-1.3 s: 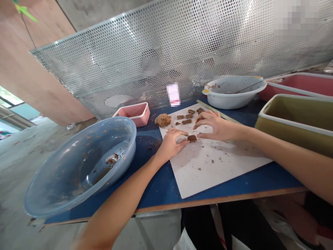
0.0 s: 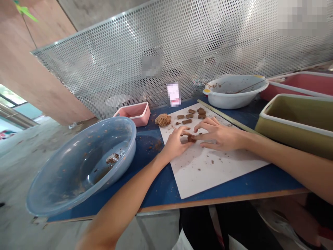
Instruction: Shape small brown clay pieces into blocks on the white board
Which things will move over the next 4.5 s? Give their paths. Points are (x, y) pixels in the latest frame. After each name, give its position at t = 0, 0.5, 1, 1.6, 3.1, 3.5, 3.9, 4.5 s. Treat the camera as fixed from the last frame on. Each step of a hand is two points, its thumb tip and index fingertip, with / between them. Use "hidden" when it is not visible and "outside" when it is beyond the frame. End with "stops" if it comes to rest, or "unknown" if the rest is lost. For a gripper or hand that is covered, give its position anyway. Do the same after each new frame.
small brown clay block: (191, 139) (190, 139) (192, 139) (192, 139) (189, 131) stops
left hand: (194, 143)/(191, 130) (193, 143)/(191, 128) (194, 143)/(190, 127) (195, 144)/(190, 127) (189, 129)/(184, 124) (188, 128)/(185, 127) stops
right hand: (200, 145)/(191, 142) (197, 146)/(187, 142) (198, 143)/(190, 141) (202, 134)/(196, 133) (238, 119)/(234, 115) (202, 140)/(188, 128) (202, 140)/(188, 130) (202, 141)/(187, 132)

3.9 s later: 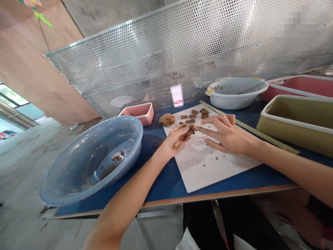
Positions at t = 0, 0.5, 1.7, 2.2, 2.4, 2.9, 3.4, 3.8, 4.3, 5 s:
small brown clay block: (190, 130) (191, 131) (194, 132) (193, 129) (192, 129) (192, 129) (190, 130) (191, 130) (185, 128) (182, 137)
left hand: (191, 126)/(189, 126) (191, 126)/(191, 127) (193, 128)/(191, 128) (192, 126)/(193, 128) (191, 124)/(192, 128) (190, 126)/(192, 127) (189, 127)/(190, 127) (190, 126)/(191, 127) (184, 125)/(186, 125) (185, 127)/(187, 128)
right hand: (206, 137)/(193, 126) (206, 138)/(193, 128) (220, 137)/(210, 129) unknown

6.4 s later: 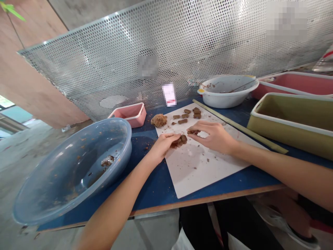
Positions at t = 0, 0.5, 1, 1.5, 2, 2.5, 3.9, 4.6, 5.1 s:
small brown clay block: (178, 142) (187, 154) (186, 147) (182, 145) stops
left hand: (183, 135)/(184, 140) (183, 142)/(183, 141) (194, 155)/(192, 148) (180, 139)/(181, 136) (187, 152)/(183, 136) (186, 149)/(185, 136) stops
right hand: (190, 134)/(188, 134) (191, 134)/(191, 135) (192, 132)/(192, 133) (190, 134)/(191, 134) (189, 142)/(186, 143) (190, 143)/(189, 143) (188, 147)/(185, 148) stops

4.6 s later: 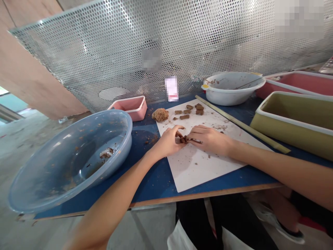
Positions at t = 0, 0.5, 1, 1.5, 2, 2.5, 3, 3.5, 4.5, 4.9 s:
right hand: (189, 140)/(187, 143) (188, 141)/(186, 143) (190, 139)/(186, 142) (192, 135)/(188, 137) (192, 138)/(186, 140) (187, 140)/(186, 138) (188, 136)/(187, 134) (186, 142)/(186, 143) stops

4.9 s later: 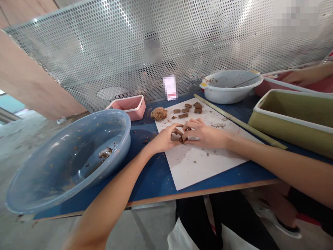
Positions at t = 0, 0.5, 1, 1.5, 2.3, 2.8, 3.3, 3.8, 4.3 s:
right hand: (184, 142)/(184, 143) (184, 137)/(183, 139) (185, 141)/(180, 142) (185, 140)/(180, 142) (189, 134)/(183, 129) (191, 129)/(186, 127) (191, 129)/(186, 127) (188, 139)/(180, 139) (188, 141)/(179, 142)

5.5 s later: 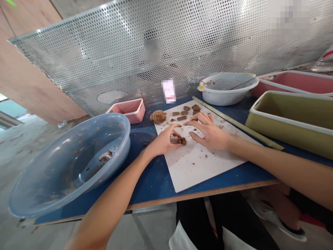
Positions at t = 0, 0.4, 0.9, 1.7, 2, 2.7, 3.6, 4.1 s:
small brown clay block: (182, 141) (182, 141) (182, 142) (181, 136) (180, 132) (182, 134) (184, 134) (187, 131)
left hand: (183, 145)/(184, 127) (183, 146)/(182, 126) (184, 148)/(183, 125) (186, 141)/(175, 121) (181, 129)/(179, 127) (183, 129)/(182, 131) (181, 123)/(181, 130) (166, 122)/(167, 124)
right hand: (191, 132)/(185, 128) (190, 132)/(185, 128) (190, 133)/(185, 128) (189, 133)/(184, 128) (187, 138)/(180, 127) (188, 138)/(181, 130) (185, 137)/(185, 132) (186, 134)/(189, 132)

